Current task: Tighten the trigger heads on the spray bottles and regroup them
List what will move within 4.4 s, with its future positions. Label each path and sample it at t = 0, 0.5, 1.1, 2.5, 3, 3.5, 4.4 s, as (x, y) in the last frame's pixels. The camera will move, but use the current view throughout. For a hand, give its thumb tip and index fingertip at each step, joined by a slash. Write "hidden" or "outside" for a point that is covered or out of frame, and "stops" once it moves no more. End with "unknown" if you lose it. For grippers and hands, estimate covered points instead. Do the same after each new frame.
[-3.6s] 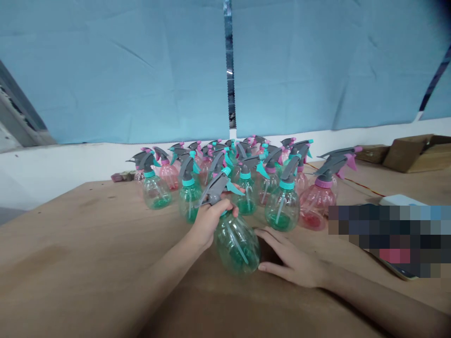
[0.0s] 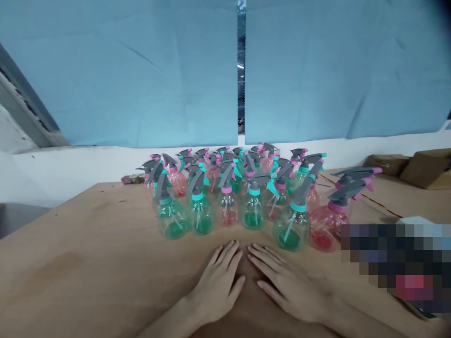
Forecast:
green spray bottle with grey trigger head: (156, 187) (156, 187) (156, 187) (156, 187) (150, 205) (178, 284) (245, 246)
left hand: (241, 276)/(244, 250) (250, 282)/(244, 248) (247, 280)/(248, 250) (157, 179)/(150, 179) (149, 191)/(144, 193) (167, 274)/(171, 260) (248, 223)/(252, 218)

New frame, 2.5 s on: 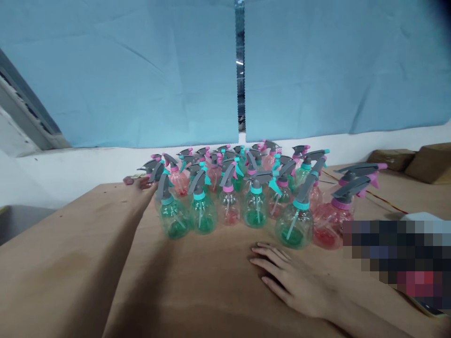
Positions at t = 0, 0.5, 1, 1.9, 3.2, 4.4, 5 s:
green spray bottle with grey trigger head: (157, 186) (152, 206) (182, 285) (248, 246) (248, 247) (249, 248) (201, 265)
left hand: (159, 180)/(152, 180) (152, 192)/(146, 194) (171, 275)/(175, 261) (250, 222)/(255, 217) (251, 225)/(256, 216) (254, 227)/(259, 225) (200, 276)/(193, 249)
right hand: (266, 280)/(249, 264) (266, 280)/(250, 263) (259, 291)/(246, 255) (261, 285)/(260, 236) (259, 284)/(258, 235) (260, 285)/(260, 237) (258, 309)/(241, 264)

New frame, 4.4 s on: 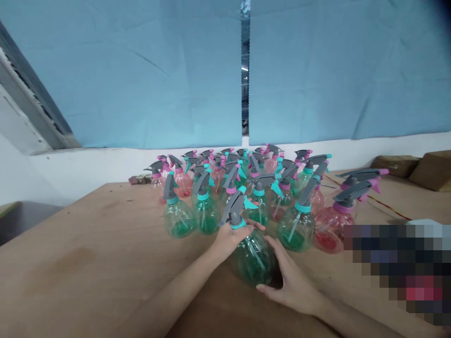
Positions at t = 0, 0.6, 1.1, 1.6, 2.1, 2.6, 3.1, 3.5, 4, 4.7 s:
green spray bottle with grey trigger head: (251, 248) (204, 262) (173, 224) (177, 209) stops
green spray bottle with grey trigger head: hidden hidden hidden hidden hidden (204, 173) (201, 130) (254, 241) (259, 245) (254, 244)
left hand: (257, 227)/(261, 225) (204, 274)/(197, 247) (178, 227)/(169, 211) (181, 211)/(170, 196) (191, 168)/(202, 159) (201, 167)/(205, 160) (185, 107)/(179, 95) (250, 203)/(250, 199) (259, 222)/(258, 201) (261, 221)/(264, 208)
right hand: (261, 285)/(262, 237) (260, 308)/(243, 263) (258, 303)/(242, 265) stops

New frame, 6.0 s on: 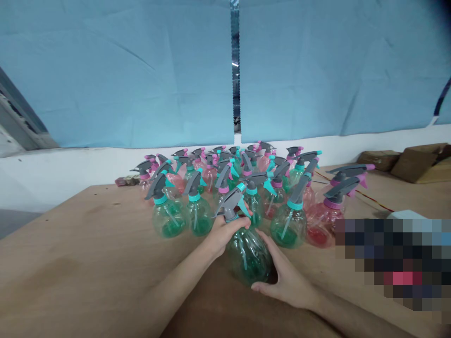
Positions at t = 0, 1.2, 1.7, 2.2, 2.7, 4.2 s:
green spray bottle with grey trigger head: (246, 246) (245, 247) (223, 253) (197, 220) (198, 201) (199, 202)
left hand: (250, 219)/(252, 212) (251, 224)/(252, 217) (231, 265)/(216, 234) (204, 226)/(189, 207) (204, 207)/(185, 191) (248, 274)/(248, 247)
right hand: (255, 284)/(257, 231) (254, 287)/(256, 232) (253, 299)/(243, 247) (252, 299)/(238, 256) (252, 297)/(237, 266) (257, 269)/(247, 245)

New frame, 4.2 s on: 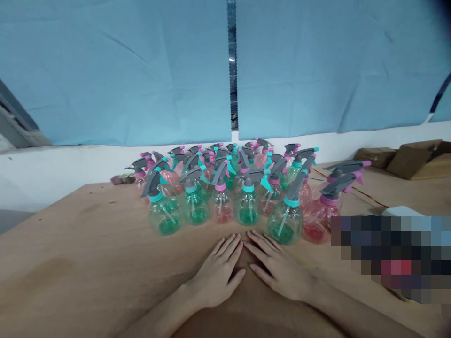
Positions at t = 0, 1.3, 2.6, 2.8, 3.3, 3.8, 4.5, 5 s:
green spray bottle with grey trigger head: (221, 173) (227, 172) (244, 245) (245, 243) (247, 248) stops
left hand: (244, 272)/(244, 244) (222, 157)/(223, 156) (232, 208)/(231, 202) (231, 201)/(234, 196) (250, 222)/(256, 209) (242, 221)/(245, 214) (244, 222)/(250, 216) (246, 225)/(255, 215)
right hand: (253, 266)/(243, 242) (252, 267)/(241, 244) (256, 282)/(256, 231) (255, 279)/(255, 231) (256, 287)/(254, 231) (252, 301)/(250, 231) (252, 305)/(250, 232) (252, 307)/(249, 233)

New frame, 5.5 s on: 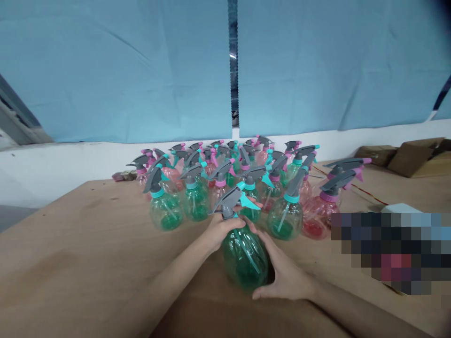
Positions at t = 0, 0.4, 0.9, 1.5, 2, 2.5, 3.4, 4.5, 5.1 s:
green spray bottle with grey trigger head: (243, 245) (242, 248) (230, 236) (220, 212) (221, 201) (221, 196) (223, 199) stops
left hand: (247, 223)/(258, 212) (249, 225)/(254, 217) (238, 251)/(222, 218) (225, 231)/(206, 206) (227, 219)/(210, 197) (228, 212)/(211, 191) (251, 258)/(249, 232) (254, 148)/(250, 143) (251, 152)/(246, 149)
right hand: (252, 300)/(249, 227) (252, 302)/(250, 228) (251, 264)/(244, 231) (249, 270)/(237, 251) (249, 270)/(237, 251) (249, 270)/(237, 250) (251, 265)/(246, 233) (251, 264)/(244, 238) (251, 263)/(244, 238)

